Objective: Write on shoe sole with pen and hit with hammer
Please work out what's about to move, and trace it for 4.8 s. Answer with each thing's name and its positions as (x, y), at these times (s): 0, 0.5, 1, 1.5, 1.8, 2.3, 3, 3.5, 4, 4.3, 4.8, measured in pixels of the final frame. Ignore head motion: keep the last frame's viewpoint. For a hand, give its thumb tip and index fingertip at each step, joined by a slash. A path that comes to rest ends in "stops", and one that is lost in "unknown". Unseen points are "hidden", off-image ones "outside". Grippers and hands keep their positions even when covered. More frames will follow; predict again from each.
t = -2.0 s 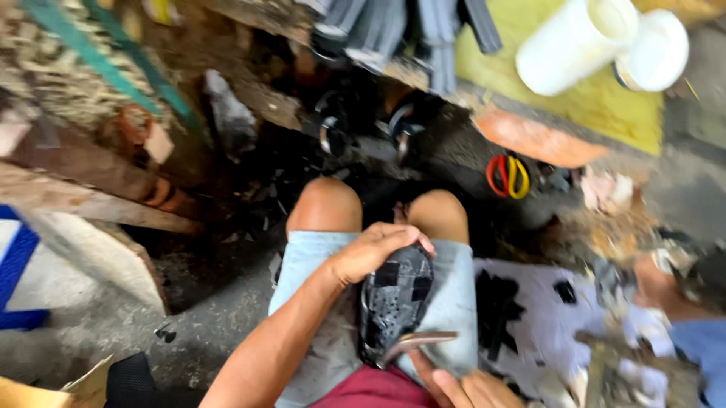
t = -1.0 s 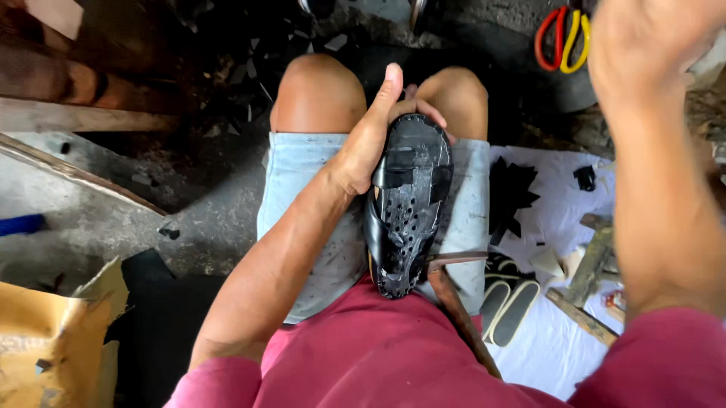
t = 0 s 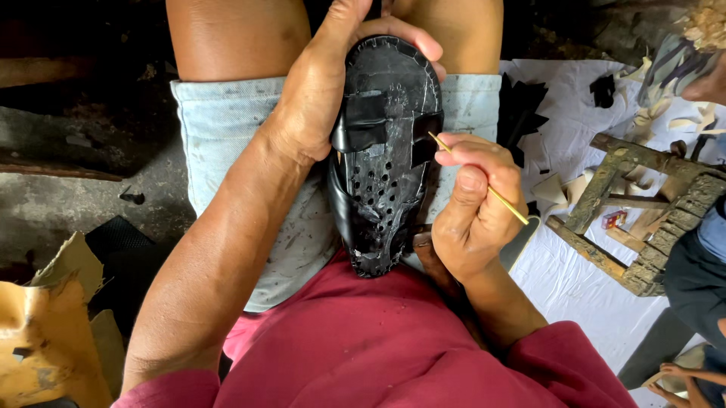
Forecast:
black sandal on a last, sole marked 40: (387, 156) (381, 154) (382, 152) (381, 151) (382, 153) (383, 158) (368, 164) (359, 163) (374, 162) (393, 175) (382, 175)
thin yellow pen: (479, 178) (466, 169) (480, 167) (474, 162) (478, 161) (508, 156) outside hidden hidden hidden hidden
cobbler's hammer with wooden handle: (437, 266) (437, 266) (437, 266) (437, 266) (437, 266) (437, 266) (437, 266) (437, 266) (437, 260) (622, 265) (482, 211)
left hand: outside/(431, 54) outside/(428, 53) outside/(430, 54) outside/(426, 51) outside/(426, 53) outside/(429, 51) outside/(402, 35) outside/(383, 34) (344, 75)/(347, 61) (381, 110)/(381, 98) (389, 102)/(377, 79)
right hand: (476, 172)/(458, 157) (458, 158)/(444, 152) (476, 156)/(458, 151) (469, 149)/(451, 147) (475, 151)/(454, 147) (513, 139)/(483, 116) outside outside (430, 284)/(455, 281) (543, 268)/(537, 259) (450, 218)/(471, 215)

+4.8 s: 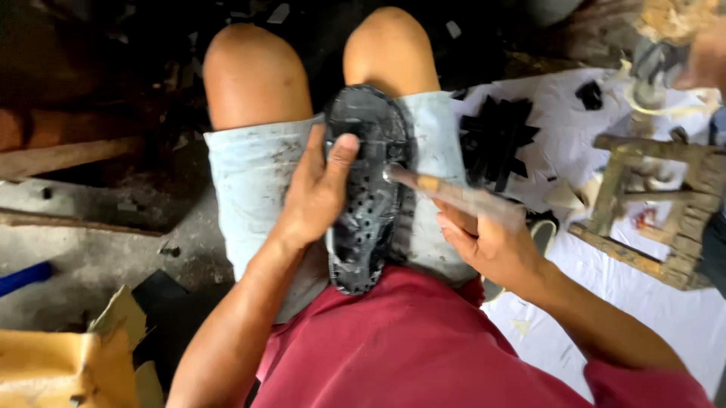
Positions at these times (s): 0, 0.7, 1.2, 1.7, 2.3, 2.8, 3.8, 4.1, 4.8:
black sandal on a last, sole marked 40: (366, 188) (346, 172) (335, 151) (327, 143) (329, 162) (336, 163) (356, 158) (351, 163) (328, 198)
cobbler's hammer with wooden handle: (456, 206) (472, 193) (386, 222) (428, 194) (422, 201) (410, 210) (477, 192) (422, 200) (429, 267)
left hand: (358, 128)/(353, 116) (220, 277)/(250, 161) (166, 219)/(258, 123) (157, 187)/(253, 113) (214, 235)/(274, 148) (221, 256)/(277, 152) (313, 168)/(283, 169) (310, 180)/(279, 178) (325, 239)/(294, 178)
right hand: (439, 223)/(459, 218) (444, 223)/(456, 205) (365, 239)/(371, 211) (413, 231)/(425, 213) (394, 236)/(405, 217) (383, 230)/(393, 213) (419, 216)/(432, 207) (401, 228)/(420, 208) (320, 254)/(324, 166)

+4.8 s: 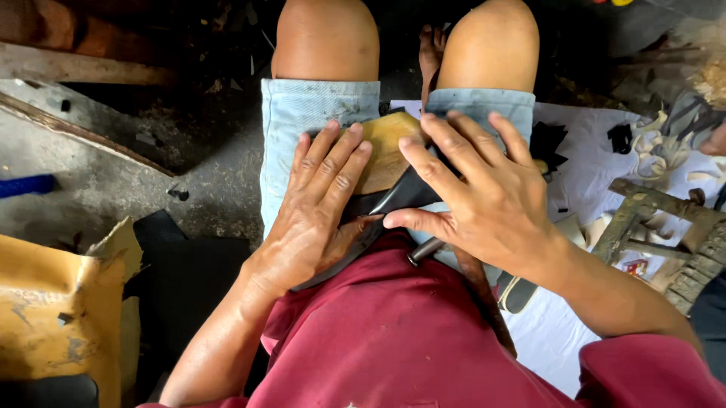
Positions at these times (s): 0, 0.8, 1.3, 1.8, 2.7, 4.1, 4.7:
black sandal on a last, sole marked 40: (397, 176) (380, 155) (414, 133) (601, 181) outside (467, 83) (453, 88)
cobbler's hammer with wooden handle: (472, 272) (472, 272) (472, 272) (461, 250) (500, 299) (524, 155) (492, 157)
left hand: (375, 216)/(368, 148) (382, 217)/(371, 155) (390, 187)/(379, 123) (449, 140)/(447, 162) (566, 283)/(572, 193) (382, 170)/(388, 140) (331, 180)/(324, 86)
right hand: (380, 229)/(407, 143) (374, 216)/(400, 139) (395, 183)/(418, 108) (471, 247)/(504, 198) (578, 233)/(553, 191) (477, 204)/(480, 215) (477, 222)/(478, 215)

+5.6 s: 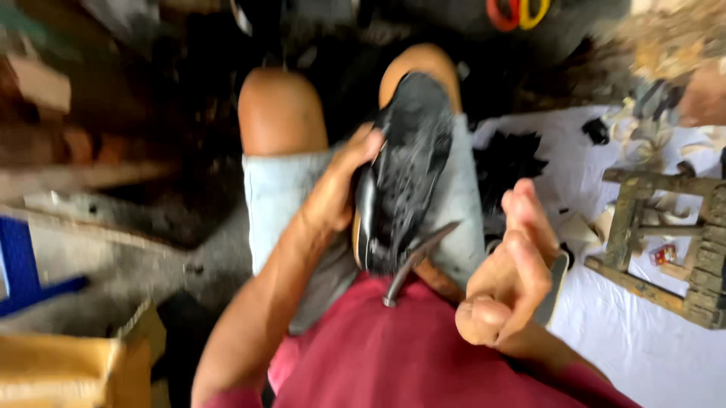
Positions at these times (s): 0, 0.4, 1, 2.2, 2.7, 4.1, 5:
black sandal on a last, sole marked 40: (403, 172) (519, 178) outside outside stops
black sandal with loose straps on a wooden last: outside outside outside (560, 0) outside outside (542, 176)
left hand: (376, 134)/(400, 125) (464, 140)/(478, 124) (404, 86)/(403, 66) (391, 74)/(399, 76) (376, 62)/(384, 65) (376, 60)/(384, 63) (431, 98)/(454, 55)
right hand: (499, 305)/(513, 229) (519, 207)/(484, 186) outside (549, 31)/(576, 16) outside/(617, 11) (597, 20)/(551, 10) (588, 250)/(549, 263)

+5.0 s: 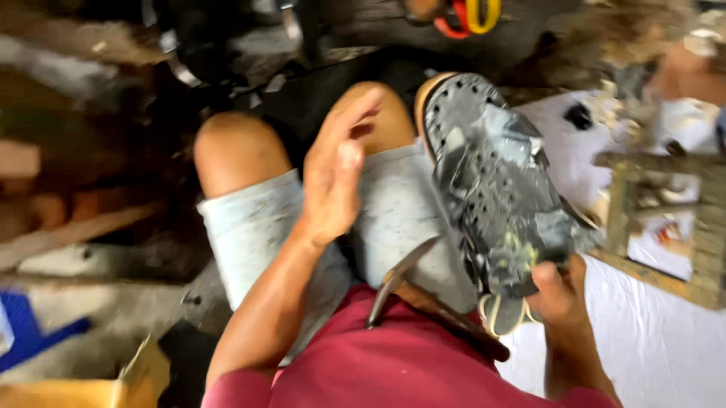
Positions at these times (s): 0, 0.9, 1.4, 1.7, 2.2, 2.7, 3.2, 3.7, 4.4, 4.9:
black sandal with loose straps on a wooden last: (496, 187) (210, 307) (242, 307) (243, 292) (236, 285) (241, 286) (245, 289) (241, 290) (240, 293) (244, 296)
left hand: (346, 140)/(369, 92) (152, 229)/(202, 227) (213, 245)/(234, 212) (255, 296)/(236, 216) (251, 298)/(230, 219) (260, 288)/(238, 212) (256, 279)/(232, 214) (250, 275)/(230, 217) (251, 273)/(230, 217) (237, 249)/(225, 216)
right hand: (545, 260)/(515, 272) (253, 367)/(229, 308) (272, 260)/(272, 231) (283, 241)/(292, 196) (314, 235)/(297, 203) (341, 202)/(288, 187) (267, 248)/(267, 223) (260, 248)/(273, 220) (261, 244)/(275, 220) (292, 201)/(296, 179)

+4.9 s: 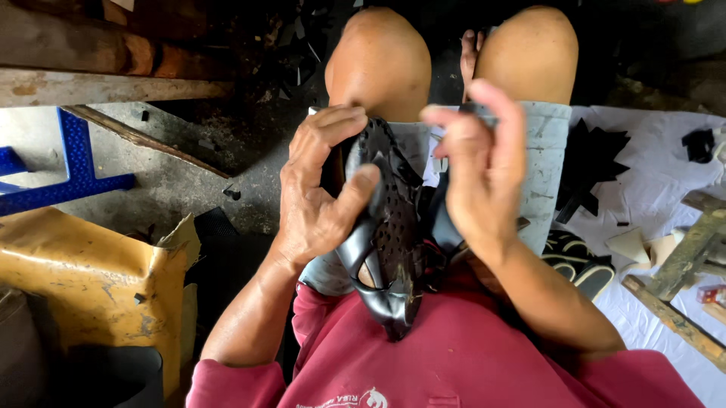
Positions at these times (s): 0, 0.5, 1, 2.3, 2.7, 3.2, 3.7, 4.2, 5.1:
black sandal with loose straps on a wooden last: (386, 224) (393, 239) (380, 217) (374, 204) (371, 203) (371, 213) (366, 207) (365, 202) (372, 207)
left hand: (367, 167)/(366, 124) (364, 164)/(381, 132) (363, 246)/(359, 227) (376, 208)/(324, 140) (379, 213)/(345, 159) (382, 216)/(350, 177) (379, 213)/(354, 202) (375, 211)/(355, 196) (360, 189)/(332, 126)
right hand: (453, 134)/(458, 108) (421, 263)/(425, 211) (394, 211)/(417, 187) (429, 167)/(436, 118) (414, 163)/(424, 113) (491, 127)/(467, 102) (374, 191)/(387, 149) (375, 174)/(406, 129) (388, 144)/(398, 104)

